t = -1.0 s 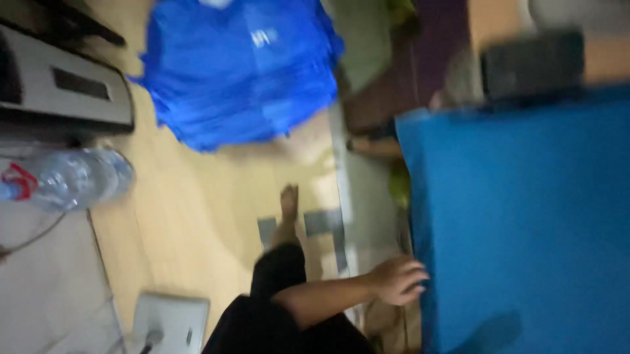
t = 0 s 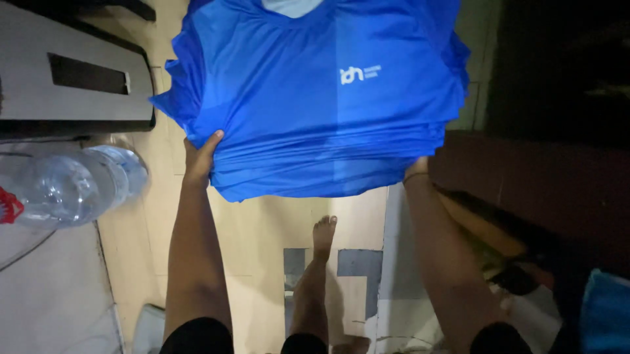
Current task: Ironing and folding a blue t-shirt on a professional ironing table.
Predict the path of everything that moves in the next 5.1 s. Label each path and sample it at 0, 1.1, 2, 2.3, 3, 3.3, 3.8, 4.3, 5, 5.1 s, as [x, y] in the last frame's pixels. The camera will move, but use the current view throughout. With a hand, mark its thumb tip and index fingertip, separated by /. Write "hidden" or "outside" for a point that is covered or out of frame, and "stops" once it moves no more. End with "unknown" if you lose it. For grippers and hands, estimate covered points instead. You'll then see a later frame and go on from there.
stack of blue t-shirts: [315, 108] [403, 249] stops
blue t-shirt with white logo: hidden [246, 196] [367, 173] [469, 271] outside outside [615, 231] [620, 227] [617, 272] [621, 273]
black steam iron with wooden handle: hidden hidden [573, 274] [573, 274] [533, 310] [548, 314] [517, 345] stops
left hand: [221, 136]/[199, 130] [196, 218]/[136, 201] unknown
right hand: [427, 151]/[402, 144] [323, 151]/[324, 125] [399, 239]/[414, 224] outside outside outside [626, 276]/outside [506, 350]/[516, 349] [465, 327]/[458, 324] [463, 330]/[456, 327]

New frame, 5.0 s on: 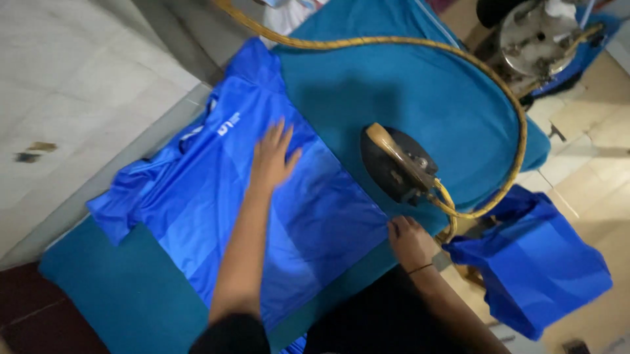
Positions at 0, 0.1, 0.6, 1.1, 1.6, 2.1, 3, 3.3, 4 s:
blue t-shirt with white logo: [251, 206] [255, 193] [242, 183] [227, 215] [227, 215] [227, 215] [243, 221] [241, 209] [227, 203]
black steam iron with wooden handle: [398, 163] [398, 163] [398, 163] [383, 157] [374, 243] [335, 193] [353, 222] [367, 232] [311, 260]
left hand: [300, 152]/[290, 125] [303, 118]/[291, 88] [302, 111]/[285, 80] [411, 287]/[406, 247] [296, 147]/[295, 125] [264, 130]/[257, 108] [235, 352]/outside [234, 340]/[233, 343] [182, 278]/[176, 280]
right hand: [389, 223]/[395, 223] [394, 222]/[398, 225] [398, 224]/[399, 227] [373, 159]/[387, 131] [350, 249]/[358, 216] [310, 189]/[324, 167] [357, 247]/[338, 237] [374, 265]/[354, 247] [306, 305]/[279, 282]

